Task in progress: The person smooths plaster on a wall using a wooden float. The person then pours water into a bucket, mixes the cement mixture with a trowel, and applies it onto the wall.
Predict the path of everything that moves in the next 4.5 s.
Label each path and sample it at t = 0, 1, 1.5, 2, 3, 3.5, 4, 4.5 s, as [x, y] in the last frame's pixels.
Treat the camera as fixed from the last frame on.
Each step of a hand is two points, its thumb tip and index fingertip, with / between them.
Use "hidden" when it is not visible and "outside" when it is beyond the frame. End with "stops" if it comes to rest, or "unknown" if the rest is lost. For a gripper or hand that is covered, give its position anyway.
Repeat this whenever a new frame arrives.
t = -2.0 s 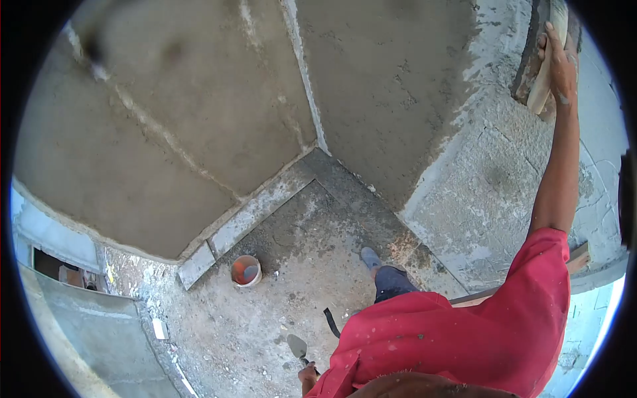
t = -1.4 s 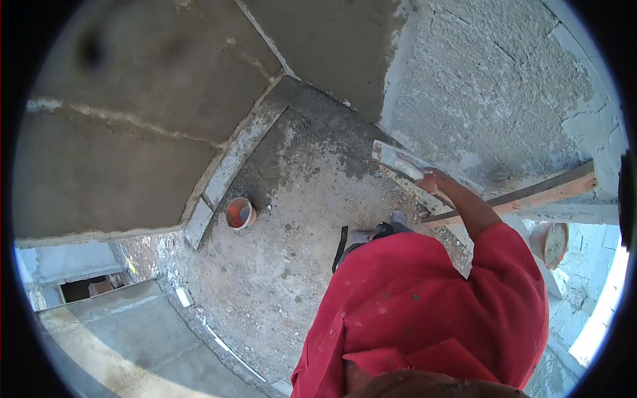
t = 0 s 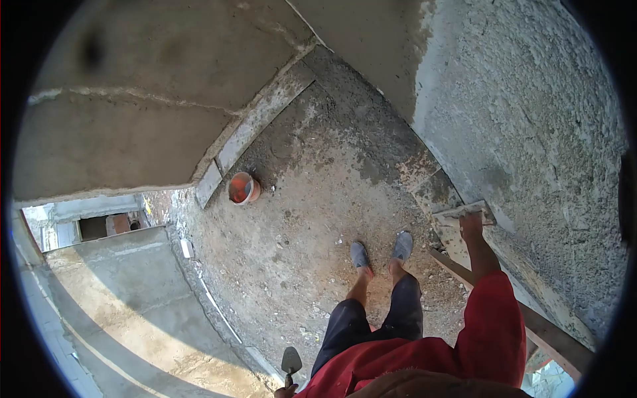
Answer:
metal trowel: [291, 366] [383, 253] [365, 277] [326, 304] [337, 268] [380, 262] [301, 220] [326, 214]
orange bucket with yellow handle: [361, 341] [361, 341] [361, 341] [361, 341] [340, 346] [289, 305] [294, 282] [294, 282]
clear plastic cup: hidden hidden [357, 348] [357, 348] [357, 348] [357, 348] [357, 348] [332, 278]
left hand: [289, 373]/[290, 381] [349, 364]/[358, 352] [371, 372]/[381, 371] [354, 364]/[358, 367] [326, 350]/[334, 349] [295, 321]/[294, 322] [293, 282]/[294, 291] [301, 269]/[295, 279]
right hand: [463, 230]/[462, 221] [397, 278]/[403, 273] [371, 278]/[373, 265] [332, 308]/[336, 303] [348, 283]/[355, 280] [386, 271]/[390, 266] [304, 228]/[310, 223] [328, 221]/[332, 217]

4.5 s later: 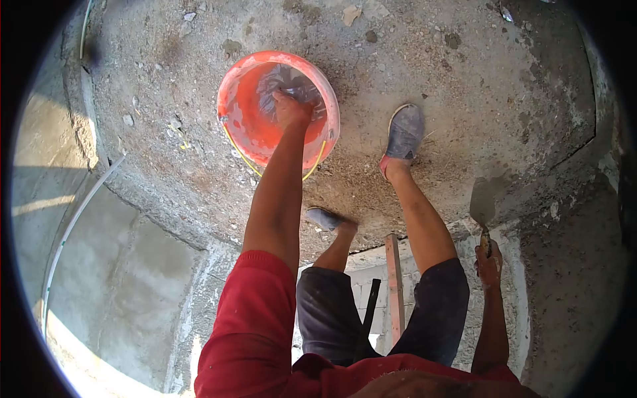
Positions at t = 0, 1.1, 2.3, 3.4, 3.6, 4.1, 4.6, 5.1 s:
metal trowel: [483, 213] [481, 212] [488, 170] hidden hidden [539, 352] [557, 376] [473, 226]
clear plastic cup: [288, 90] outside [252, 108] hidden hidden hidden hidden hidden
right hand: [479, 248]/[481, 243] [469, 245]/[471, 244] [482, 213]/[482, 206] unknown

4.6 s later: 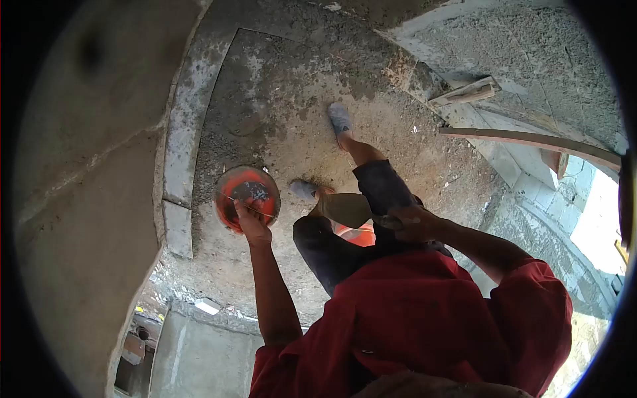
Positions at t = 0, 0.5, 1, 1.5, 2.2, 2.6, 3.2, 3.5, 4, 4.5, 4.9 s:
metal trowel: [358, 212] [398, 94] [367, 89] [338, 77] [303, 52] [294, 62] [300, 86] [318, 57] [312, 51] [306, 46] [340, 58]
cement-stained orange bucket: [248, 199] [267, 103] [266, 104] [265, 102] [219, 118] [219, 132] [232, 104] [259, 90] [283, 75] stops
left hand: [234, 202]/[251, 199] [245, 114]/[251, 118] [243, 101]/[248, 103] [238, 94]/[244, 98] [199, 126]/[209, 119] [196, 142]/[207, 135] [210, 108]/[221, 105] [231, 90]/[244, 87] [254, 74]/[265, 73] [255, 77]/[265, 79] [255, 72]/[259, 73]
right hand: [395, 236]/[392, 223] [395, 109]/[400, 106] [360, 105]/[364, 101] [340, 96]/[343, 93] [312, 67]/[311, 57] [301, 69]/[296, 60] [323, 91]/[319, 81] [328, 75]/[325, 68] [323, 58]/[323, 54] [319, 49]/[318, 49] [349, 65]/[349, 65]

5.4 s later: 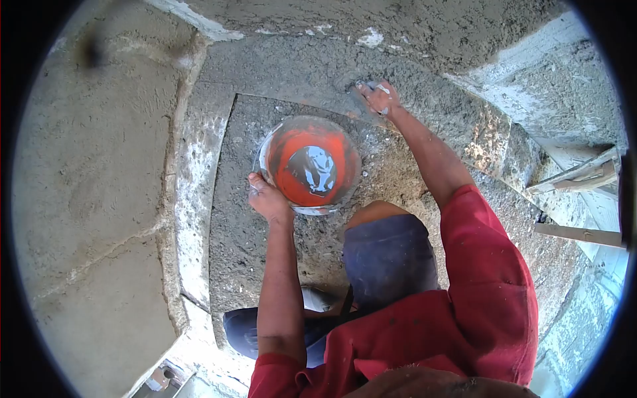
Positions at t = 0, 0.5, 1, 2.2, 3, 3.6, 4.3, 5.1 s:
metal trowel: [358, 90] [327, 115] [446, 146] [406, 118] [390, 82] [489, 161] [385, 80] [476, 136]
left hand: [250, 174]/[264, 170] [246, 169]/[268, 169] [245, 177]/[264, 172] [244, 179]/[260, 176] [251, 174]/[270, 171] [247, 192]/[262, 186] [247, 187]/[263, 181] [249, 189]/[259, 185]
right hand: [357, 93]/[366, 94] [364, 145]/[362, 123] [473, 153]/[470, 146] [422, 121]/[428, 119] [407, 100]/[420, 92] [478, 182]/[479, 187] [389, 110]/[396, 102] [455, 146]/[456, 144]

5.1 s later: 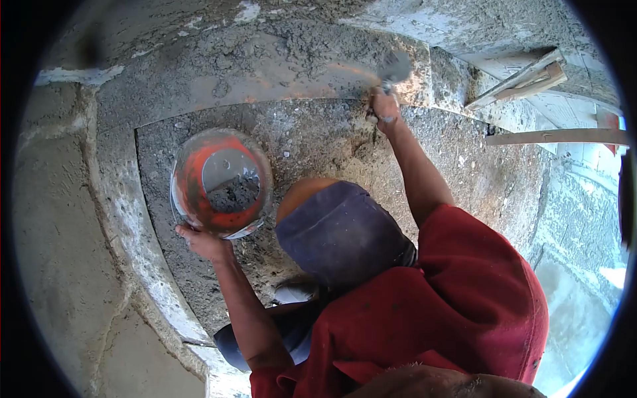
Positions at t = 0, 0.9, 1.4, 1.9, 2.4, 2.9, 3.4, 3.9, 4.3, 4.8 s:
metal trowel: [393, 72] [408, 61] [295, 57] [304, 52] [351, 86] [318, 42] [289, 33] [255, 102] [324, 73] [361, 54]
right hand: [372, 89]/[374, 87] [392, 88]/[400, 83] [300, 101]/[308, 84] [322, 79]/[317, 66] [387, 102]/[381, 88] [331, 49]/[330, 38] [319, 48]/[322, 30] [299, 110]/[300, 93] [350, 82]/[350, 75] [351, 77]/[354, 74]

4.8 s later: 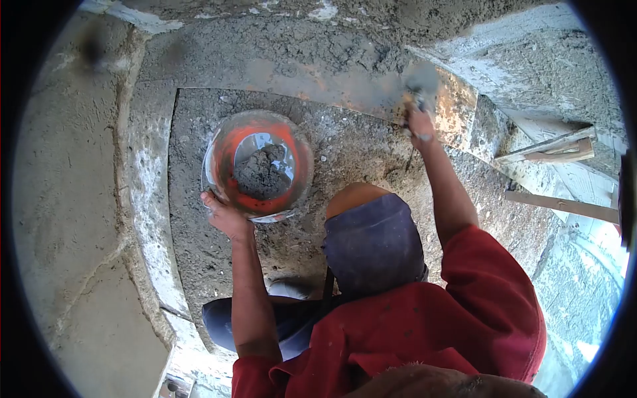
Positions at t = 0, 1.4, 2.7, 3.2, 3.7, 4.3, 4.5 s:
metal trowel: [419, 86] [336, 57] [362, 96] [321, 45] [319, 33] [248, 113] [344, 88]
right hand: [405, 105]/[407, 102] [334, 96]/[346, 85] [394, 112]/[394, 104] [329, 52]/[337, 45] [347, 45]/[357, 33] [302, 108]/[289, 93] [385, 98]/[380, 85]

